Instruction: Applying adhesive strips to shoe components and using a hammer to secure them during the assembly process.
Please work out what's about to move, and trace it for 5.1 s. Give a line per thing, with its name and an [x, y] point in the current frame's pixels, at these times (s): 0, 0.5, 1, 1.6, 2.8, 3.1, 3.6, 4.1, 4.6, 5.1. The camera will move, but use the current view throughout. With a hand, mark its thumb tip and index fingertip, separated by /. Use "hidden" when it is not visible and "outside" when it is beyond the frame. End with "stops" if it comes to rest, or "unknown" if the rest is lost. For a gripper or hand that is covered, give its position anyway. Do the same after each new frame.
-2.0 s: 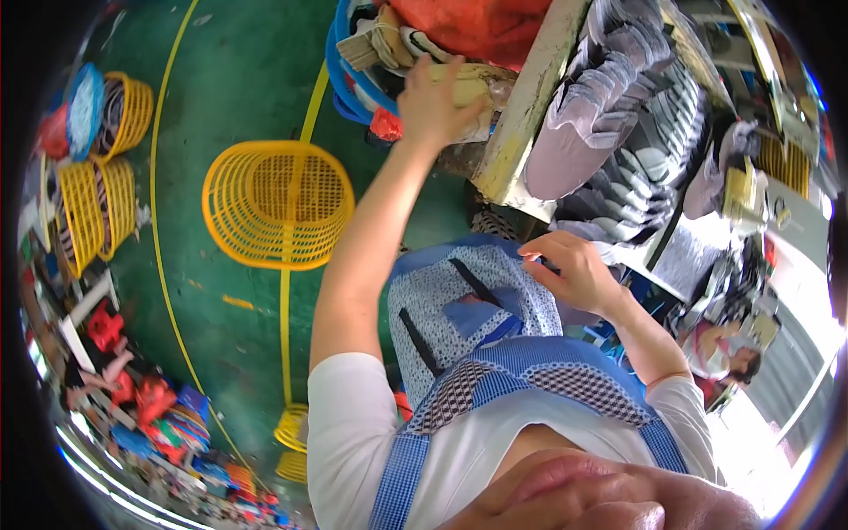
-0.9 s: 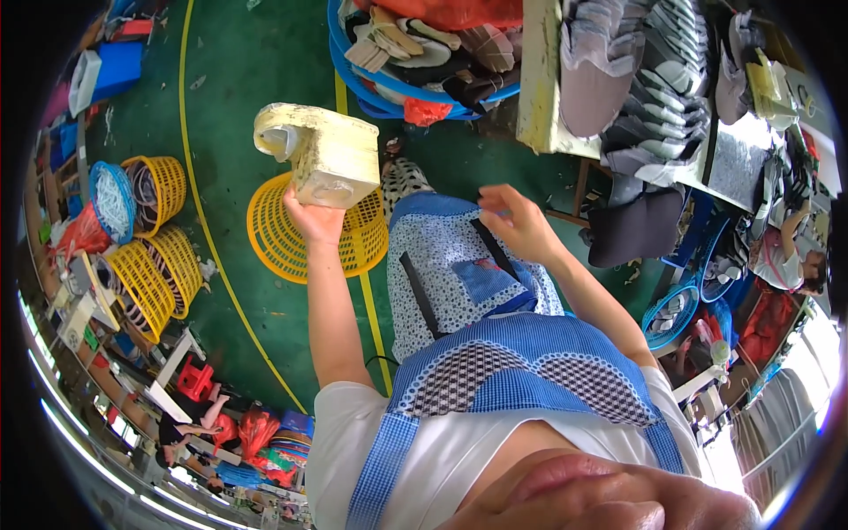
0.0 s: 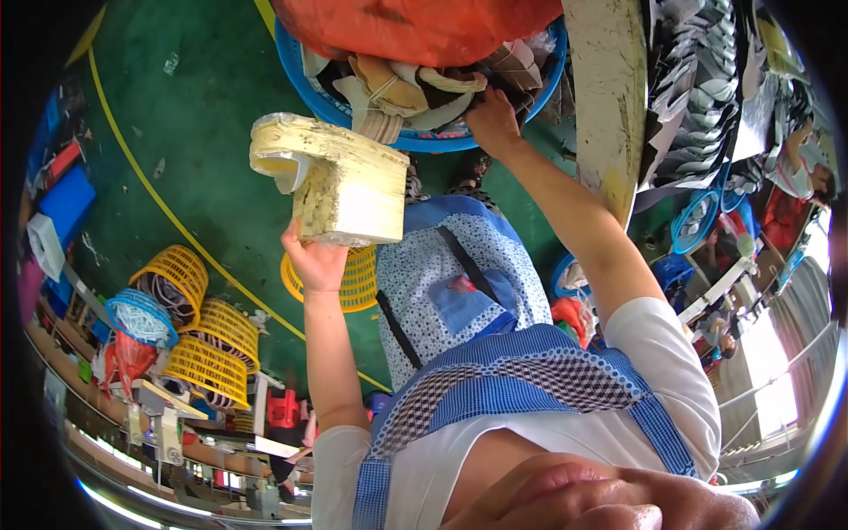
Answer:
yellowed plastic glue container: [338, 179] [460, 46] outside [466, 45] [521, 97] [521, 78] [533, 105] stops
thick bundle of white strips: hidden hidden [463, 107] [470, 182] [527, 153] [522, 130] [492, 239] [604, 308] [656, 293] [652, 287]
left hand: [286, 221]/[311, 185] [386, 43]/[429, 34] outside [369, 29]/[410, 20] [494, 95]/[456, 72] [500, 72]/[487, 43] [471, 218]/[495, 213] [590, 257]/[605, 225] [657, 257]/[658, 228] [647, 252]/[647, 233]
right hand: [478, 122]/[477, 118] [433, 90]/[433, 71] [476, 116]/[468, 99] [458, 212]/[458, 195] [504, 150]/[525, 127] [502, 117]/[515, 105] [477, 291]/[493, 263] [613, 278]/[605, 243] [684, 251]/[663, 242] [706, 231]/[691, 225]

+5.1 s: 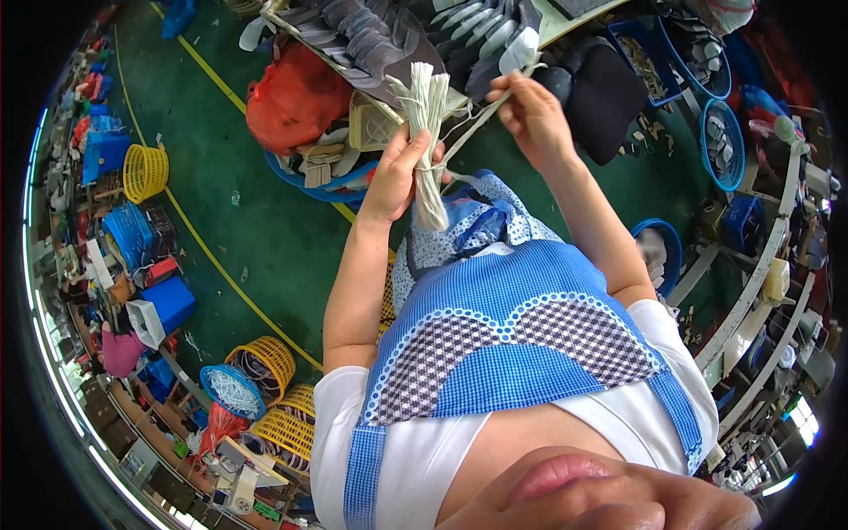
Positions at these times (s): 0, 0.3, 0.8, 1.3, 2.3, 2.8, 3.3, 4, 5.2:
thick bundle of white strips: [425, 143] [299, 175] [304, 92] stops
thin bunch of white strips: [488, 113] [584, 72] [541, 58] [419, 67] [449, 55] [495, 76] [490, 92] [515, 80] [461, 106]
single white strip: hidden hidden hidden hidden hidden [492, 41] [535, 42] [547, 52] [505, 75]
left hand: [424, 130]/[440, 122] [299, 163]/[298, 155] [326, 105]/[305, 103] [408, 47]/[434, 51] [425, 47]/[436, 40] [492, 64]/[504, 62] [470, 81]/[478, 73] [548, 59]/[551, 66] [474, 96]/[469, 110]
right hand: [520, 74]/[497, 85] [634, 68]/[620, 62] [604, 74]/[576, 61] [503, 96]/[489, 54] [532, 12]/[519, 14] [500, 50]/[480, 36] [542, 23]/[539, 29] [568, 35]/[556, 46] [518, 38]/[522, 36]

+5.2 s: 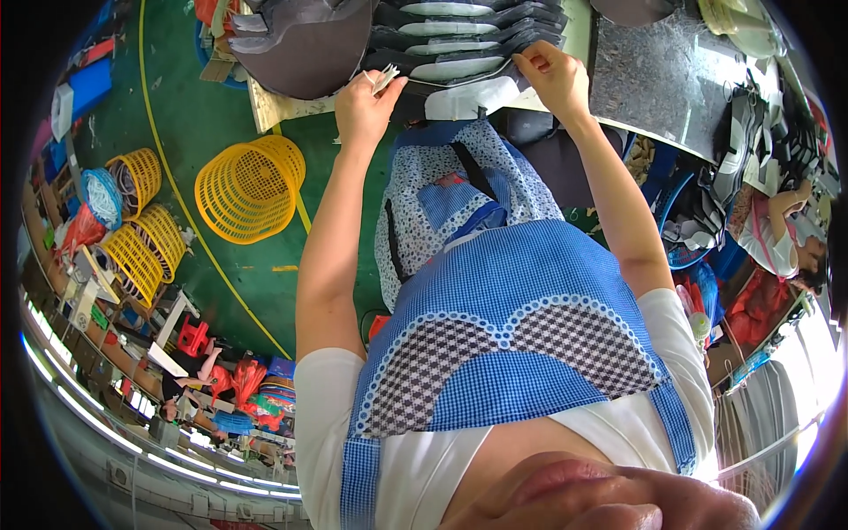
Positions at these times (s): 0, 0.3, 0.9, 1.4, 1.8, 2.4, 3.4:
thin bunch of white strips: [382, 82] [401, 112] [436, 93] [421, 106] [272, 151] [392, 100] [375, 75]
single white strip: hidden hidden hidden [448, 87] [552, 100] [471, 83] [468, 61]
left hand: [404, 81]/[386, 91] [406, 81]/[432, 75] [441, 98]/[454, 111] [428, 96]/[444, 108] [274, 131]/[286, 137] [435, 95]/[434, 95] [409, 78]/[405, 80]
right hand: [520, 59]/[529, 59] [497, 68]/[494, 61] [452, 95]/[452, 81] [474, 75]/[456, 74] [561, 106]/[561, 107] [519, 74]/[509, 70] [536, 52]/[537, 49]

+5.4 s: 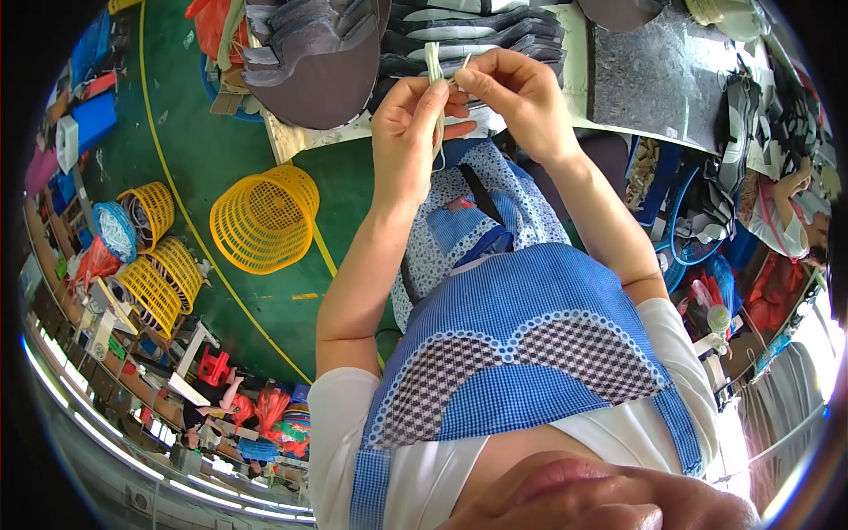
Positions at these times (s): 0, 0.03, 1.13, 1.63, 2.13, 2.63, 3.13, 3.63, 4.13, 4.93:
thin bunch of white strips: [436, 93] [433, 93] [382, 70] [359, 45] [434, 55] [435, 61] [352, 105] [399, 86] [391, 37] [423, 7]
row of black and grey shoe uppers: [470, 53] [470, 53] [470, 53] [470, 53] [470, 53] [470, 53] [470, 53] [470, 53] [470, 53] [482, 65]
single white strip: hidden hidden hidden hidden hidden [450, 58] [455, 93] [481, 100] [460, 47] hidden
left hand: [435, 81]/[452, 87] [428, 82]/[445, 87] [407, 74]/[400, 79] [391, 56]/[379, 51] [448, 65]/[449, 58] [436, 72]/[456, 79] [322, 86]/[343, 90] [432, 82]/[430, 86] [404, 44]/[390, 49] [434, 12]/[434, 8]
right hand: [465, 77]/[461, 79] [466, 80]/[462, 81] [521, 55]/[526, 52] [534, 41]/[541, 38] [451, 51]/[452, 48] [465, 58]/[457, 61] [517, 71]/[514, 73] [532, 70]/[529, 68] [516, 37]/[523, 33] [543, 55]/[553, 57]

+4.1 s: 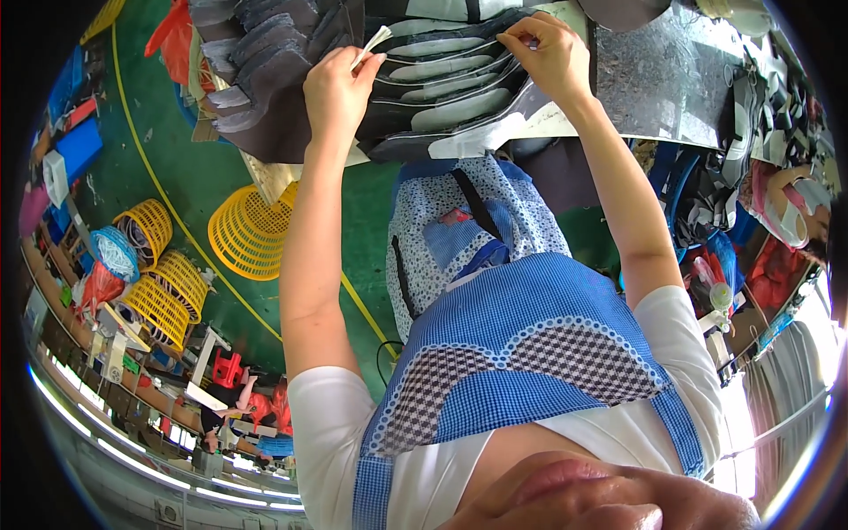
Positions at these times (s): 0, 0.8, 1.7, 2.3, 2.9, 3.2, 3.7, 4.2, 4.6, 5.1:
thin bunch of white strips: [367, 50] [399, 14] [454, 90] [411, 58] [481, 93] [465, 107] [505, 102] [447, 91] [443, 72] [470, 73]
row of black and grey shoe uppers: [453, 90] [464, 96] [563, 87] [545, 92] stops
single white strip: hidden hidden hidden hidden hidden [483, 66] [549, 118] [529, 55] [514, 54] hidden
left hand: [382, 57]/[368, 63] [412, 19]/[412, 13] [462, 47]/[474, 65] [416, 27]/[434, 33] [490, 69]/[507, 81] [465, 64]/[486, 72] [523, 108]/[517, 75] [479, 89]/[473, 97] [460, 80]/[447, 96] [472, 83]/[497, 83]
right hand: [505, 39]/[513, 33] [535, 56]/[547, 56] [622, 25]/[628, 21] [513, 49]/[521, 27] [510, 57]/[501, 58] [504, 67]/[499, 67] [573, 124]/[571, 119] [593, 23]/[592, 20] [574, 15]/[581, 12] [494, 59]/[488, 57]

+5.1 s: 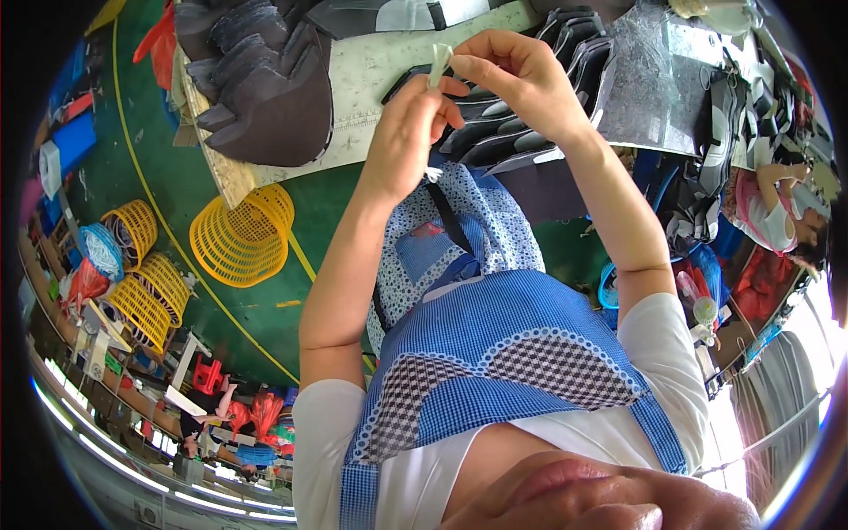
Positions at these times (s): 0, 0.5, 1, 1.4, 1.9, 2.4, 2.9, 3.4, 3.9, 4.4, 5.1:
thin bunch of white strips: [436, 82] [394, 132] [422, 97] [430, 67] [439, 66] [396, 71] [434, 131] [458, 91] [408, 30] outside [512, 48]
single white strip: hidden [441, 107] [495, 77] [496, 49] [498, 52] hidden hidden hidden hidden hidden hidden
single white strip: hidden hidden hidden hidden hidden hidden [460, 73] [570, 54] [512, 19] [481, 20] hidden
left hand: [437, 92]/[464, 92] [339, 82]/[366, 92] [455, 92]/[453, 101] [450, 68]/[440, 78] [450, 72]/[432, 83] [423, 87]/[411, 83] [440, 73]/[463, 102] [491, 110]/[487, 53] [445, 32]/[435, 44] outside/[359, 12] [462, 64]/[490, 48]
right hand: [460, 67]/[456, 66] [500, 79]/[498, 78] [535, 65]/[532, 58] [551, 24]/[554, 21] [556, 28]/[558, 30] [536, 7]/outside [486, 77]/[481, 65] [565, 124]/[563, 109] [579, 13]/[578, 10] outside [518, 39]/[486, 94]

